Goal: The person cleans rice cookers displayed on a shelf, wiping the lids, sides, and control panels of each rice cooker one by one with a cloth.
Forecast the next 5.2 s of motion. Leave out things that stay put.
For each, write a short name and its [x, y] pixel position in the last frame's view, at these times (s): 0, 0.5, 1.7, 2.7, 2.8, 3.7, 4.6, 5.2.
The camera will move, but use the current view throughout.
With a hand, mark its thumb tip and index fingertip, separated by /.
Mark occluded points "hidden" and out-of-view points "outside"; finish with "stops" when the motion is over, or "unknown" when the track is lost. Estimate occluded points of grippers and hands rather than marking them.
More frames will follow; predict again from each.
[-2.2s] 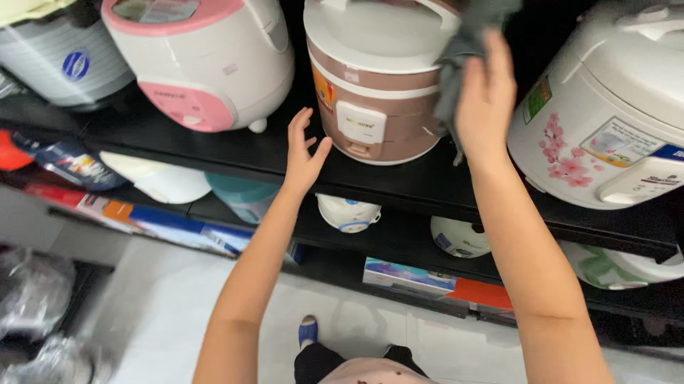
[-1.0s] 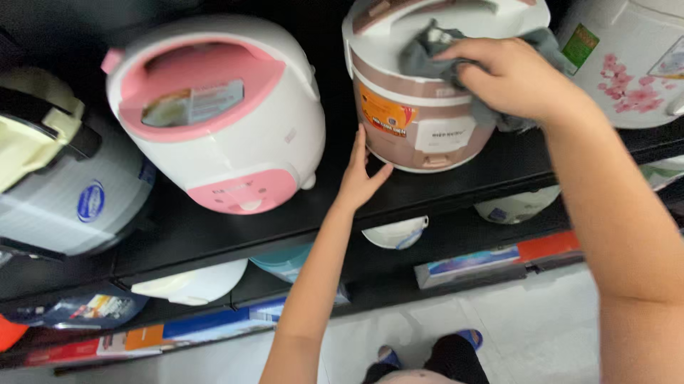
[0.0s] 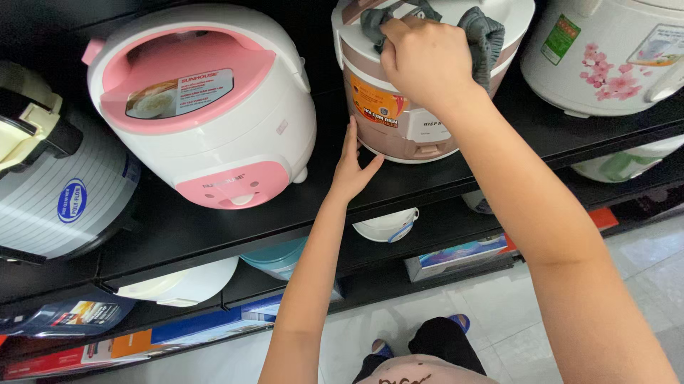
grey cleaning cloth: [454, 34] [425, 66] [504, 90] [482, 100] [482, 102] [395, 171] [431, 72] [395, 155]
left hand: [382, 157]/[350, 117] [374, 149]/[351, 117] [358, 140]/[354, 120] [369, 140]/[341, 125] [370, 141]/[342, 127] [365, 140]/[340, 122] [352, 140]/[342, 122] [344, 143]/[337, 119]
right hand: [395, 42]/[393, 34] [385, 100]/[375, 90] [481, 113]/[508, 90] [485, 101]/[477, 89] [482, 105]/[475, 97] [405, 169]/[399, 157] [427, 116]/[420, 94] [376, 172]/[373, 165]

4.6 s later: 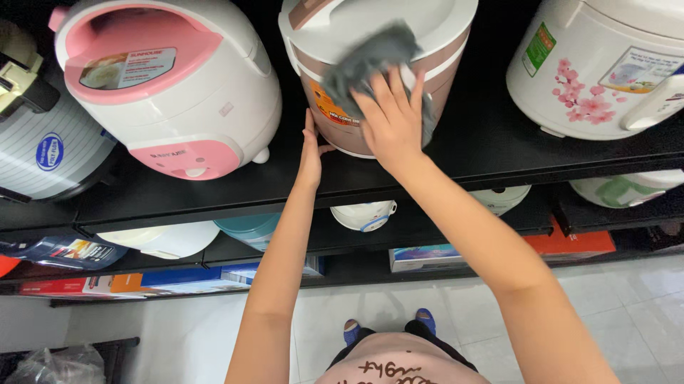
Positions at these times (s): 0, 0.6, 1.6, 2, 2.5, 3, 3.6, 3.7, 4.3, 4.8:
grey cleaning cloth: [374, 69] [361, 150] [517, 29] outside outside [357, 28] [466, 9] [463, 11] [443, 32] [392, 43]
left hand: [306, 129]/[309, 109] [295, 129]/[300, 105] [349, 137]/[314, 104] [351, 138]/[318, 105] [349, 136]/[319, 103] [345, 140]/[316, 108] [345, 140]/[315, 109] [346, 140]/[316, 109] [358, 134]/[325, 101] [364, 135]/[331, 102]
right hand: [370, 114]/[359, 91] [339, 164]/[337, 156] [542, 16]/outside outside [316, 8]/[321, 5] [310, 64]/[298, 49] outside [475, 0]/outside [418, 34]/[421, 27] [335, 47]/[346, 39]

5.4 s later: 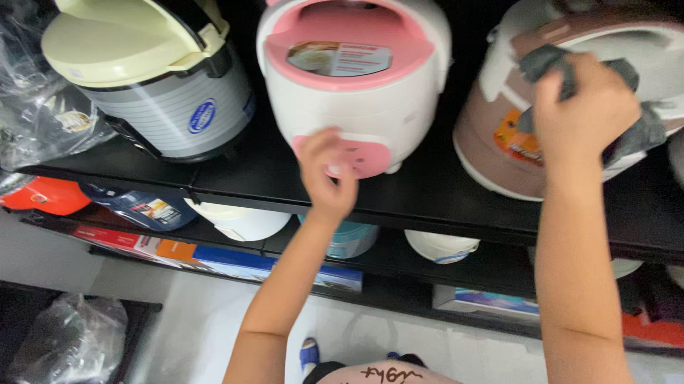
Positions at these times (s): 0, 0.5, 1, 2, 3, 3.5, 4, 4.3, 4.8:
grey cleaning cloth: [593, 96] [380, 54] [376, 49] [329, 83] [417, 119] [339, 189] [319, 181] [387, 162] [325, 170]
left hand: [345, 160]/[339, 149] [306, 138]/[284, 103] [321, 156]/[292, 112] [296, 138]/[295, 115] [311, 148]/[283, 108] [315, 151]/[285, 112] [294, 136]/[287, 110] [300, 137]/[289, 110] [300, 139]/[290, 112]
right hand: [555, 82]/[565, 76] [374, 38]/[371, 24] [308, 40]/[320, 36] [273, 98]/[276, 79] [402, 125]/[424, 98] [353, 177]/[368, 170] [322, 187]/[331, 169] [368, 164]/[399, 152] [310, 182]/[304, 162]

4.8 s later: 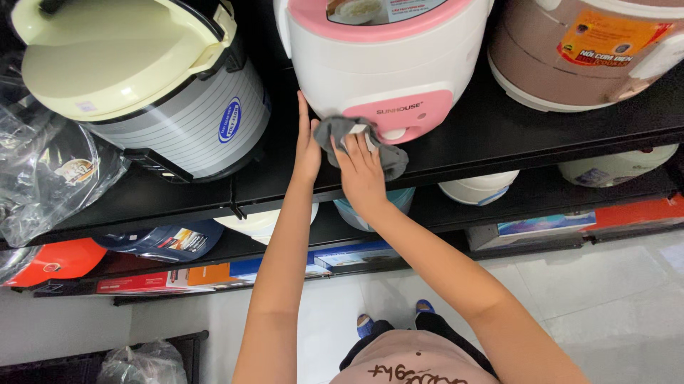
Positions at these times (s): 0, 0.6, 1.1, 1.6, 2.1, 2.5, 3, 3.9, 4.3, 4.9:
grey cleaning cloth: [361, 144] [396, 157] outside outside outside outside [442, 15] [247, 20] [190, 16] [71, 58]
left hand: [321, 120]/[299, 94] [331, 119]/[303, 91] [335, 119]/[304, 89] [340, 122]/[310, 92] [337, 122]/[309, 92] [337, 123]/[310, 92] [342, 119]/[311, 87] [159, 156]/[159, 156] [193, 151]/[153, 113] [195, 155]/[163, 116]
right hand: [346, 162]/[338, 140] [408, 175]/[393, 151] outside outside unknown

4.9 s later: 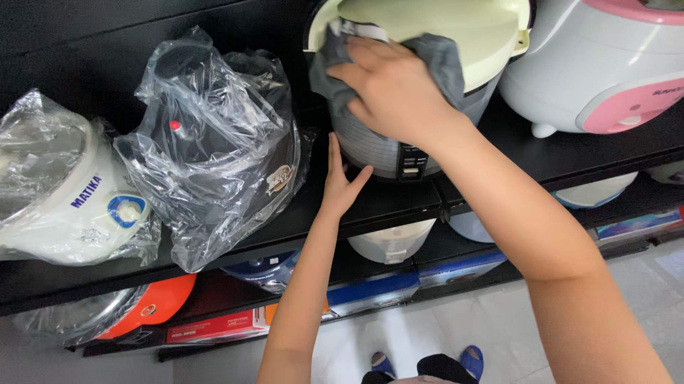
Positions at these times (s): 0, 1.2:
left hand: [371, 168]/[332, 134] [353, 156]/[339, 133]

